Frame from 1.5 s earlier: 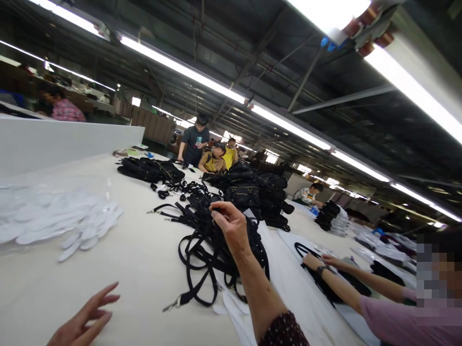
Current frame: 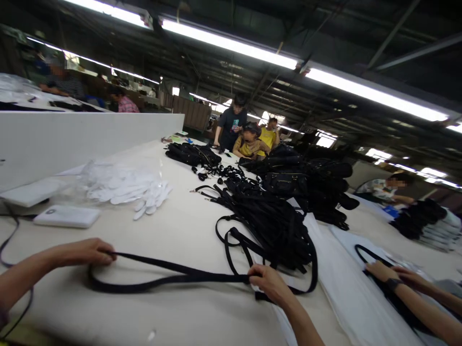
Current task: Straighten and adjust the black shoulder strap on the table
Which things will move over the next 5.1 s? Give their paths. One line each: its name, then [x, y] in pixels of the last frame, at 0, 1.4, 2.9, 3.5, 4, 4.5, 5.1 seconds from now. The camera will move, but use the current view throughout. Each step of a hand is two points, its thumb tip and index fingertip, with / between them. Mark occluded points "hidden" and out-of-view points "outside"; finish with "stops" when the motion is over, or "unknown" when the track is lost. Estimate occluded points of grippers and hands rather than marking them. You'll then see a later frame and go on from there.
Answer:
black shoulder strap with metal clasps: [184, 273] [188, 270] [182, 275] [180, 275] [166, 280] [168, 281] [180, 281]
right hand: [255, 279]/[249, 280] [248, 281]/[245, 281] [247, 283]/[243, 281] [249, 286]/[245, 284] [249, 286]/[243, 283] [249, 285]/[245, 284] [246, 275]/[244, 274]

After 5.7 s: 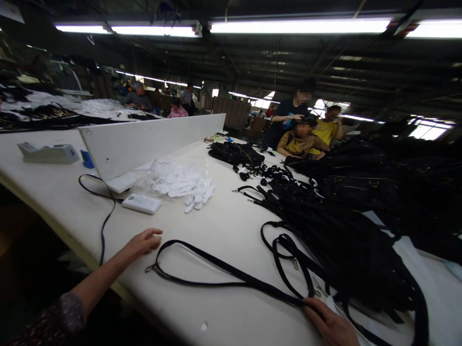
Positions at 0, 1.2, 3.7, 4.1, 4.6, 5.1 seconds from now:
black shoulder strap with metal clasps: [231, 275] [241, 273] [226, 274] [229, 279] [238, 287] [234, 280]
left hand: [163, 235]/[166, 236] [183, 247]/[183, 246] unknown
right hand: [307, 308]/[304, 303] [312, 312]/[305, 305] [315, 326]/[310, 324] [314, 329]/[307, 325] outside outside

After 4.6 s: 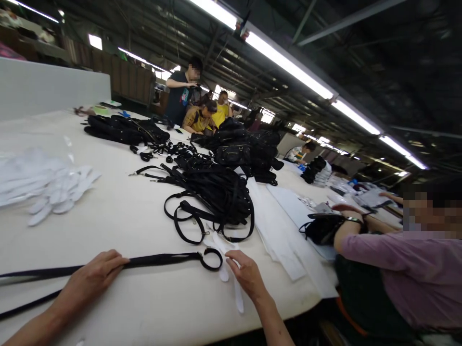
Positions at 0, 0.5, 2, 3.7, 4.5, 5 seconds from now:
black shoulder strap with metal clasps: [134, 261] [126, 258] [105, 269] [139, 248] [90, 268] [100, 264]
left hand: [123, 265]/[129, 262] [116, 261]/[123, 250] [113, 272]/[123, 260] [137, 244]/[139, 250] [141, 244]/[146, 247] [138, 245]/[146, 244]
right hand: [229, 259]/[224, 255] [214, 264]/[211, 263] [218, 281]/[211, 286] [164, 284]/[155, 278] [165, 262]/[147, 254] [145, 271]/[148, 265]

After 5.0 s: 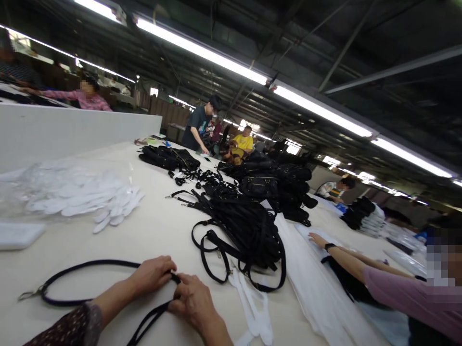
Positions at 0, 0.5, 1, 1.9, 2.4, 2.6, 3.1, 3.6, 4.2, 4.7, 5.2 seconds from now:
black shoulder strap with metal clasps: [137, 284] [138, 294] [125, 290] [135, 284] [138, 284] [139, 284] [142, 283] [144, 287] stops
left hand: [170, 271]/[175, 272] [85, 337]/[89, 319] [61, 304]/[66, 307] [70, 287]/[72, 290] unknown
right hand: [172, 304]/[175, 297] [175, 294]/[174, 295] [176, 291]/[176, 296] [186, 293]/[187, 294] unknown

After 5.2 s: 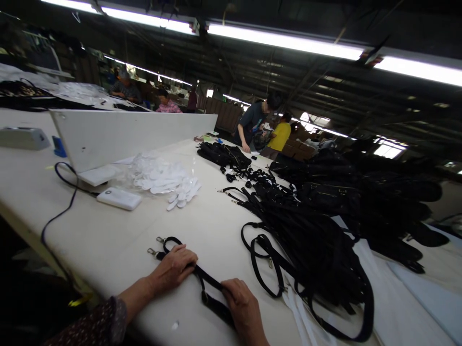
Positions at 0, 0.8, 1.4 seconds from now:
black shoulder strap with metal clasps: [201, 275] [203, 281] [207, 296]
left hand: [192, 265]/[195, 268] [194, 270]/[197, 274] [197, 291]/[203, 295]
right hand: [227, 288]/[222, 288] [217, 299]/[213, 286] [229, 313]/[229, 319]

